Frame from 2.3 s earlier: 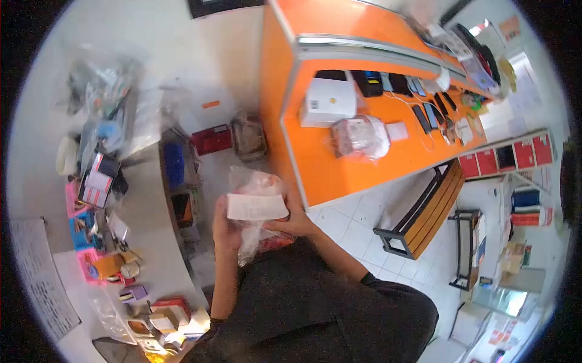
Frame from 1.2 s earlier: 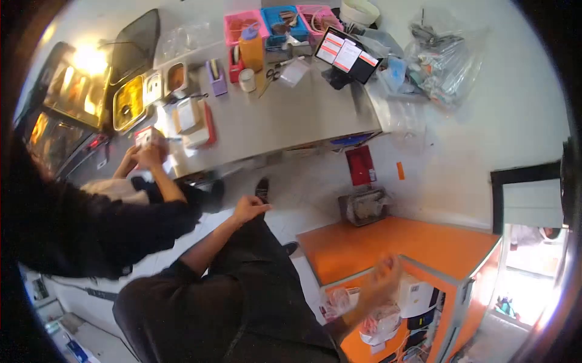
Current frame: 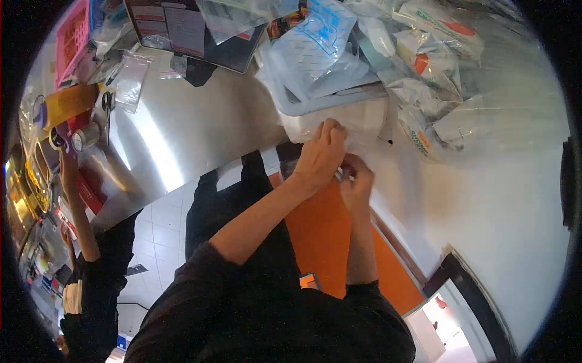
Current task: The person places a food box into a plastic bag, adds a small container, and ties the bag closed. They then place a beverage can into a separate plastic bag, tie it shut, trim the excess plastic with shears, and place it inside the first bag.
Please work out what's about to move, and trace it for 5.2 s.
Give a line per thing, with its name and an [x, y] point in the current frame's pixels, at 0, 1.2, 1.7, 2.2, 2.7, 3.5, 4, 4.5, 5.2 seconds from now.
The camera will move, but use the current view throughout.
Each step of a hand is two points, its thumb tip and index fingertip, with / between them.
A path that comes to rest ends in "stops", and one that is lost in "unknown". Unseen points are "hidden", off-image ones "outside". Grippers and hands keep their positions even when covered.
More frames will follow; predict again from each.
clear plastic carrier bag: [350, 145] [343, 147] [342, 157] [325, 187] [178, 261] [115, 286] [98, 261] [92, 234] [91, 241]
left hand: [340, 145]/[339, 133] [356, 143]/[363, 123] [350, 201]/[354, 178] [293, 232]/[289, 217] [166, 280]/[167, 266] [107, 292]/[110, 281] [102, 268]/[109, 266] [94, 250]/[99, 252] [93, 245]/[93, 242]
right hand: [346, 164]/[349, 147] [314, 311]/[301, 314] [363, 166]/[358, 169] [386, 150]/[386, 159] [277, 148]/[287, 88] [86, 257]/[69, 255] [111, 268]/[112, 262] [79, 191]/[79, 197] [81, 230]/[82, 232]

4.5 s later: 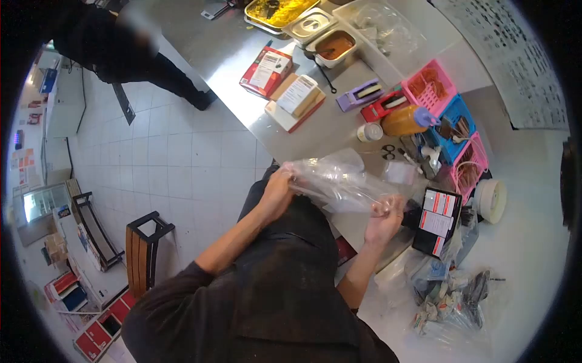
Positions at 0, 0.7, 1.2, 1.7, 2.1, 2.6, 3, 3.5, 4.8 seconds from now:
clear plastic carrier bag: [338, 183] [291, 148] [325, 177] [373, 239] [272, 201] [129, 121] [169, 91] [339, 220] [387, 196]
red food box with white receipt: [266, 72] [266, 72] [266, 72] [266, 72] [266, 72] [266, 72] [244, 47] [390, 169] [366, 199]
left hand: [296, 165]/[298, 174] [260, 129]/[260, 128] [282, 159]/[285, 149] [293, 202]/[310, 190] [229, 165]/[245, 167] [136, 136]/[134, 120] [149, 107]/[177, 85] [338, 182]/[352, 179] [352, 185]/[374, 166]
right hand: [395, 198]/[391, 197] [343, 170]/[350, 180] [374, 197]/[378, 201] [378, 257]/[394, 246] [326, 224]/[322, 219] [248, 62]/[282, 54] [227, 48]/[283, 33] [365, 181]/[432, 159] [436, 160]/[440, 162]

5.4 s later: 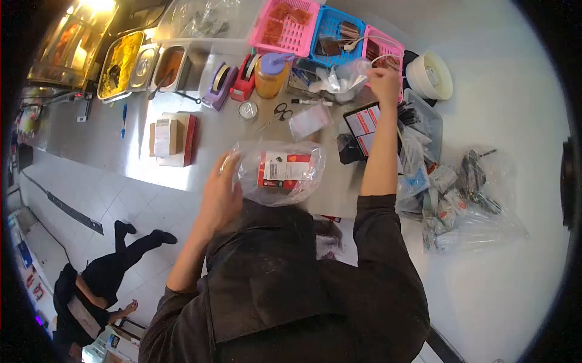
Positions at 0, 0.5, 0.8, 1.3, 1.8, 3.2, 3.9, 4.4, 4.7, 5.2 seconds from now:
clear plastic carrier bag: [278, 172] [288, 167] [274, 170] [289, 174] [293, 181] [313, 191] [277, 182] [263, 146] [271, 140] [273, 142]
small container in clear plastic wrap: [351, 76] [259, 164] [247, 176] hidden hidden hidden hidden hidden hidden hidden
left hand: [233, 184]/[237, 154] [242, 202]/[259, 170] [230, 186]/[238, 157] [262, 209]/[273, 192] [243, 179]/[257, 167] [277, 207]/[271, 172] [276, 214]/[278, 196] [278, 190]/[275, 179] [282, 182]/[283, 174] [263, 185]/[262, 196]
right hand: [366, 70]/[370, 70] [244, 174]/[243, 170] [304, 165]/[307, 155] [324, 187]/[330, 171] [320, 208]/[318, 203] [346, 198]/[337, 177] [330, 198]/[332, 187] [281, 147]/[288, 135] [277, 153]/[287, 142] [273, 138]/[286, 127]

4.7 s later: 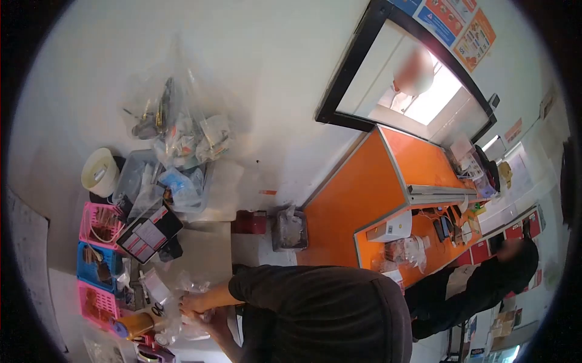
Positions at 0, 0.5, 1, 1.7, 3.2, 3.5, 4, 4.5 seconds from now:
silver Adu Rayu beverage can: [98, 172] [98, 172] [98, 172] [100, 176] [70, 155] [140, 247] [258, 312] [281, 306]
left hand: [202, 312]/[202, 306] [212, 323]/[225, 320] [177, 330]/[163, 330] [258, 355]/[261, 358] [129, 315]/[125, 316] [150, 274]/[142, 246] [268, 332]/[253, 302] [285, 320]/[267, 290]
right hand: [191, 309]/[180, 302] [185, 309]/[173, 301] [169, 307]/[166, 304] [106, 174]/[100, 168] [77, 146]/[64, 151] [144, 233]/[122, 257] [278, 290]/[220, 322] [325, 304]/[250, 304]

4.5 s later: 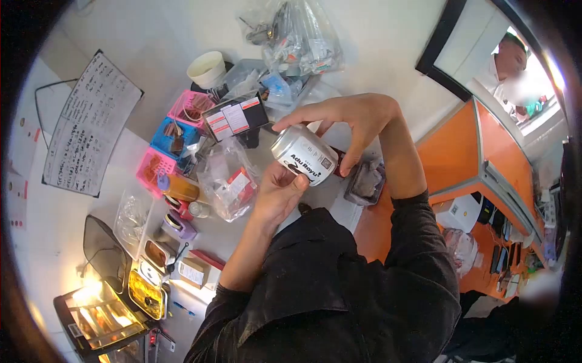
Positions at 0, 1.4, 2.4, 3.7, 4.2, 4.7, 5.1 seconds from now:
silver Adu Rayu beverage can: [305, 156] [336, 154] [280, 154] [267, 157] stops
beverage can with cream-colored drink: [199, 210] [199, 210] [199, 210] [230, 245] [236, 240] stops
left hand: [301, 178]/[304, 151] [282, 202]/[276, 200] [230, 235]/[223, 233] [221, 256]/[204, 249] [235, 245]/[218, 241] [231, 247]/[215, 245] [231, 247]/[214, 245]
right hand: [346, 178]/[277, 127] [347, 153]/[338, 135] [276, 161]/[282, 142] [237, 254]/[219, 232] [304, 234]/[298, 222] [301, 228]/[296, 219] [303, 226]/[302, 218]

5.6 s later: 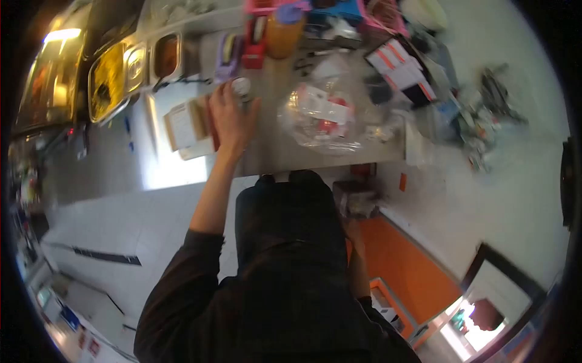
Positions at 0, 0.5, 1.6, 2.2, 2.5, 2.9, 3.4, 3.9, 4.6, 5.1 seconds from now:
silver Adu Rayu beverage can: [381, 132] [386, 135] [392, 268] [410, 320] [413, 329] [410, 334] [408, 338] [405, 336] [405, 332] [411, 326]
left hand: [253, 99]/[232, 80] [272, 200]/[257, 191] [367, 273]/[413, 255] [385, 330]/[430, 309] [387, 340]/[432, 317] [387, 345]/[429, 324] [386, 349]/[425, 328] [384, 341]/[423, 329] [385, 337]/[422, 322] [390, 337]/[426, 317]
right hand: [339, 219]/[342, 221] [380, 133]/[391, 129] [381, 285]/[396, 256] [383, 330]/[413, 314] [387, 340]/[414, 323] [387, 344]/[412, 326] [386, 347]/[411, 330] [385, 346]/[409, 328] [386, 344]/[409, 326] [390, 336]/[413, 319]

